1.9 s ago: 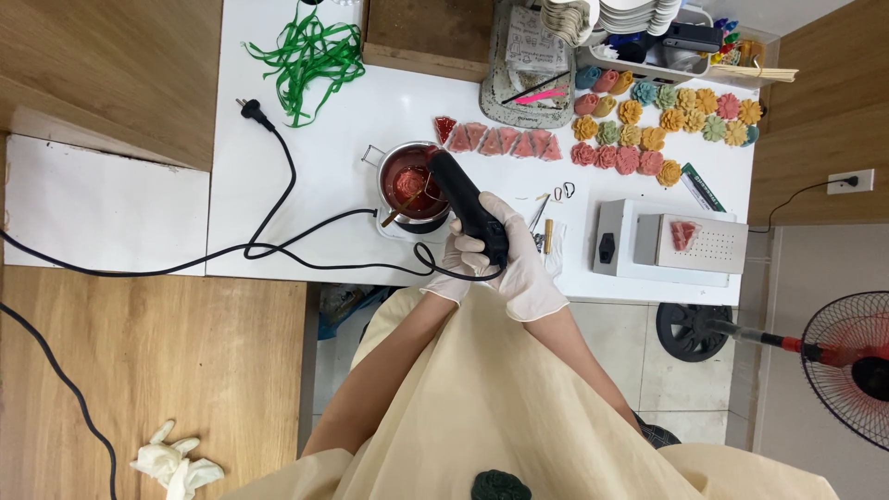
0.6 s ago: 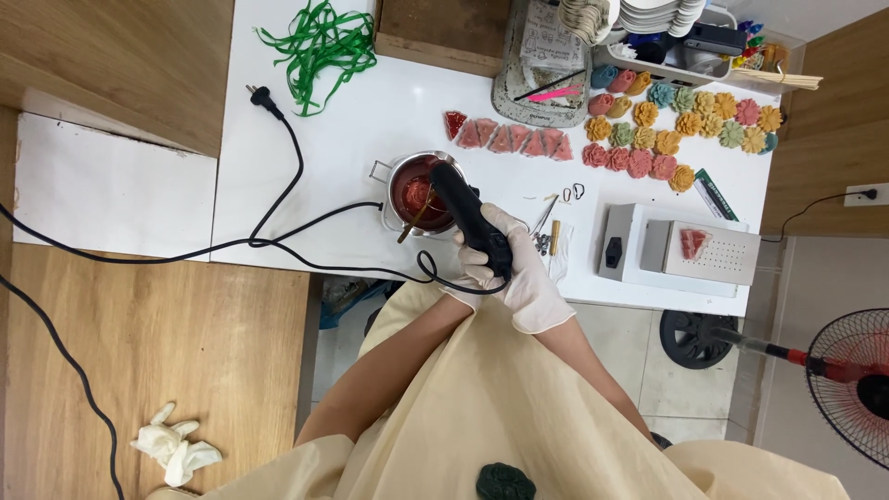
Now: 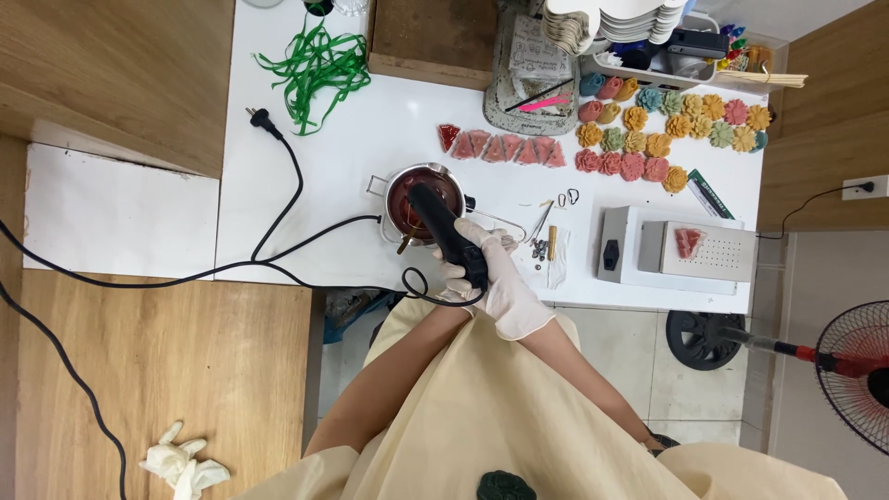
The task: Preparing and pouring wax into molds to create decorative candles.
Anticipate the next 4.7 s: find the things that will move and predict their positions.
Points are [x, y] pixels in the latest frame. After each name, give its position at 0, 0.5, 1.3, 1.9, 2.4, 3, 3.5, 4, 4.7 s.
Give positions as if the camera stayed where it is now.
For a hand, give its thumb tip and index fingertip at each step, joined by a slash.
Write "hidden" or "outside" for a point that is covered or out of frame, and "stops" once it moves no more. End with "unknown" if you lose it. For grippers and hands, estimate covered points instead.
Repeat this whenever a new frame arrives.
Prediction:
black heat gun with red nozzle: [446, 232] [455, 226] [454, 223] [437, 228] [441, 234] [468, 233] [465, 226] [452, 228] [441, 229]
left hand: [477, 234]/[494, 231] [453, 238]/[471, 224] [507, 242]/[505, 229] [470, 221]/[493, 212] [470, 216]/[506, 207] [479, 208]/[505, 196] [465, 223]/[507, 199] [486, 208]/[505, 195] [469, 216]/[495, 198]
right hand: [464, 223]/[450, 236] [473, 215]/[451, 237] [470, 212]/[452, 223] [536, 215]/[518, 223] [474, 216]/[457, 223] [484, 226]/[471, 225] [486, 217]/[469, 224] [483, 216]/[469, 220] [561, 232]/[547, 233]

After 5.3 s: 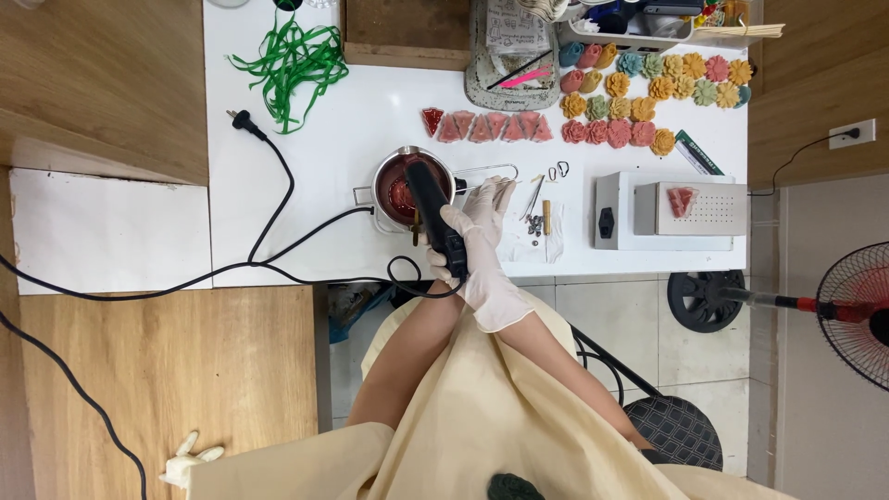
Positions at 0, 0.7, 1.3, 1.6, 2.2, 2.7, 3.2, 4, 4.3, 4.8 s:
black heat gun with red nozzle: [436, 219] [461, 216] [456, 218] [453, 217] [438, 225] [446, 225] [458, 226] [452, 240] stops
left hand: [452, 205]/[482, 179] [458, 218]/[494, 180] [458, 212]/[493, 175] [472, 193]/[493, 175] [485, 187]/[494, 179] [484, 187]/[491, 179] [456, 221]/[485, 177] [474, 196]/[478, 175] [473, 197]/[475, 172] [470, 190]/[476, 171]
right hand: [460, 206]/[451, 208] [479, 211]/[464, 215] [473, 210]/[463, 204] [470, 209]/[467, 195] [451, 214]/[437, 229] [461, 214]/[447, 225] [477, 216]/[453, 233] [471, 228]/[446, 233] [471, 226]/[447, 237] [467, 221]/[441, 229]

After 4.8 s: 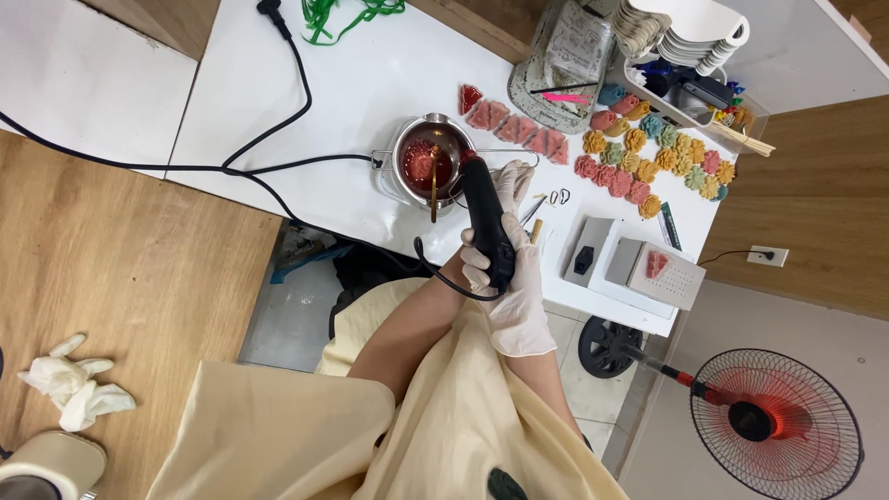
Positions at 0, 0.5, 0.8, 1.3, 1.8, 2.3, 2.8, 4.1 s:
black heat gun with red nozzle: [486, 221] [493, 218] [491, 218] [485, 228] [498, 223] [505, 239] [508, 248] [275, 260]
steel wax melting pot: [433, 160] [433, 160] [433, 160] [433, 160] [438, 159] [434, 169] [445, 169] [438, 183]
left hand: [505, 182]/[515, 165] [465, 192]/[476, 180] [511, 167]/[520, 159] [514, 165]/[525, 160] [507, 189]/[522, 177] [474, 246]/[482, 248] [391, 239]/[401, 202] [262, 315]/[258, 297]
right hand: [514, 215]/[481, 210] [522, 214]/[486, 211] [521, 215]/[483, 213] [513, 222]/[476, 226] [526, 223]/[487, 228] [531, 237]/[495, 250] [530, 249]/[501, 254] [290, 309]/[279, 264]

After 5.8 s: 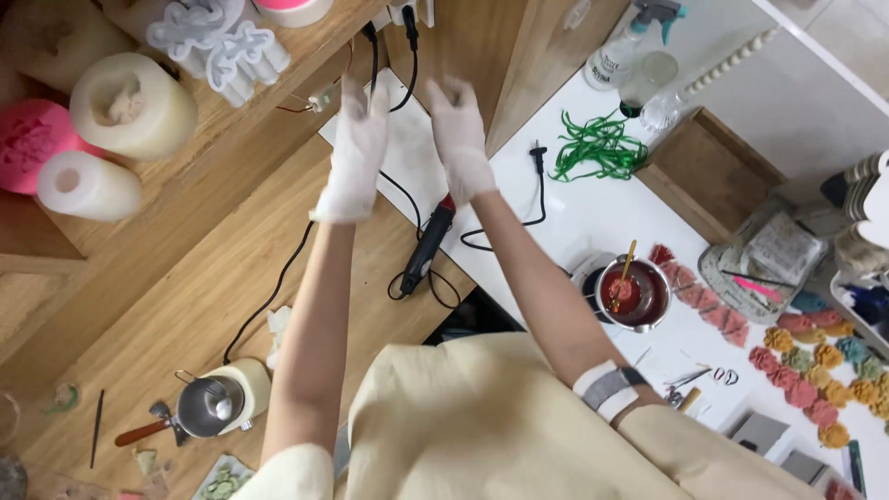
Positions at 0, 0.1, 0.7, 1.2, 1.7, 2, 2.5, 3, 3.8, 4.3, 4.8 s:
hot plate's black power plug with cord: [538, 153] [538, 153] [538, 153] [538, 153] [548, 161] [481, 135] [440, 42] [441, 26] [427, 11] [505, 71] hidden
left hand: [376, 105]/[356, 78] [367, 63]/[370, 45] [372, 36]/[377, 12] [377, 40]/[383, 17] [382, 33]/outside [399, 56]/[388, 26] [369, 43]/[386, 12] [374, 40]/[386, 8] [398, 19]/[381, 13] [503, 161]/[495, 137] [593, 347]/[582, 383]
right hand: [433, 91]/[448, 87] [423, 59]/[451, 56] [400, 205]/[393, 214] [515, 168]/[519, 171] [543, 162]/[550, 160] [476, 142]/[469, 137] [428, 45]/[436, 46] [434, 35]/[449, 36] [436, 29]/[441, 25] [592, 400]/[593, 388] [681, 494]/[677, 478]

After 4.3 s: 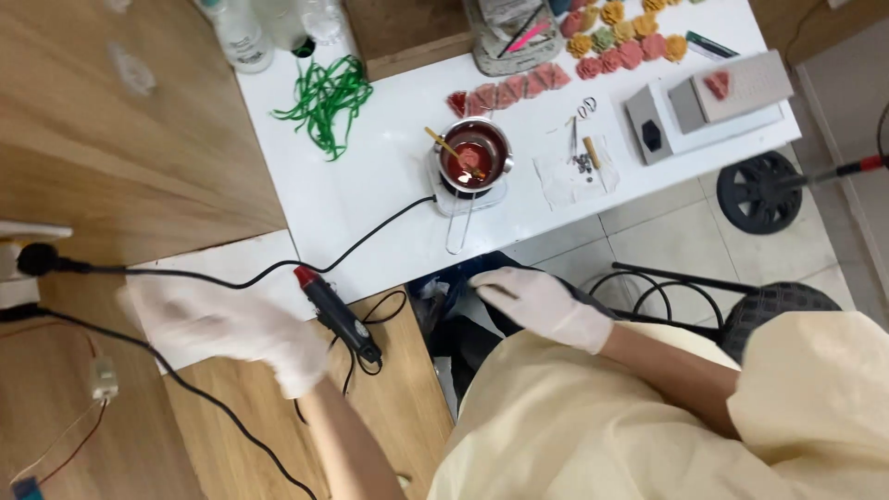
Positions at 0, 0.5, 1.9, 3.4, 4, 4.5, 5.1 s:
steel wax melting pot: [472, 154] [472, 154] [633, 139] [651, 126] [643, 124] [641, 125] [654, 126]
small gold spoon: [451, 150] [451, 150] [619, 159] [642, 153] [658, 152] [666, 151] [625, 165]
left hand: [178, 291]/[143, 286] [447, 238]/[476, 260] [652, 176]/[659, 214] [692, 161]/[698, 194] [681, 156]/[689, 187] [679, 157]/[687, 189] [691, 158]/[695, 193]
right hand: [474, 294]/[466, 283] [579, 255]/[567, 247] [770, 95]/[753, 96] [789, 90]/[770, 101] [801, 90]/[782, 101] [812, 96]/[799, 104] [777, 102]/[757, 112]

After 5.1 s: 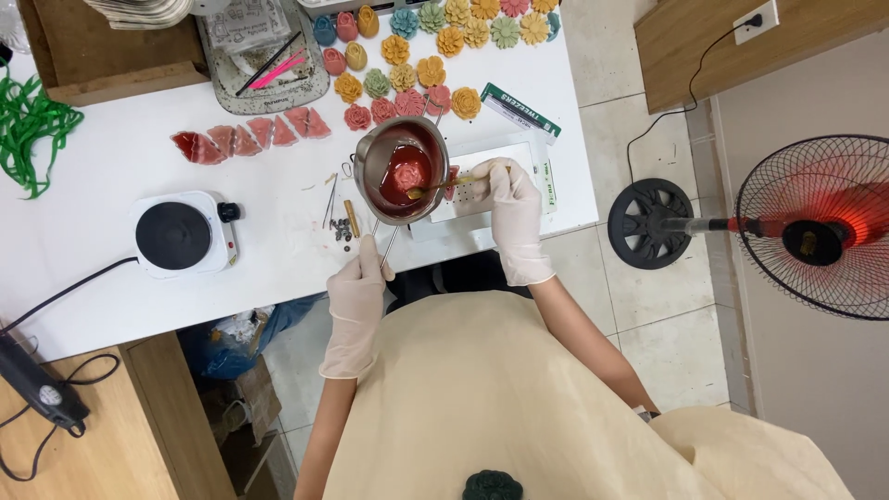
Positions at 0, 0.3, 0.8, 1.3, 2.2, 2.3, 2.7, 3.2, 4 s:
small gold spoon: [447, 185] [452, 180] [465, 176] [486, 168] [480, 170] [467, 168] [449, 175] [457, 174] [494, 173]
right hand: [499, 164]/[480, 174] [500, 164]/[481, 172] [520, 158]/[500, 166] [542, 152]/[522, 161] [528, 166]/[512, 169] [523, 161]/[503, 166] [495, 168]/[475, 171] [512, 157]/[493, 166] [552, 161]/[530, 171]

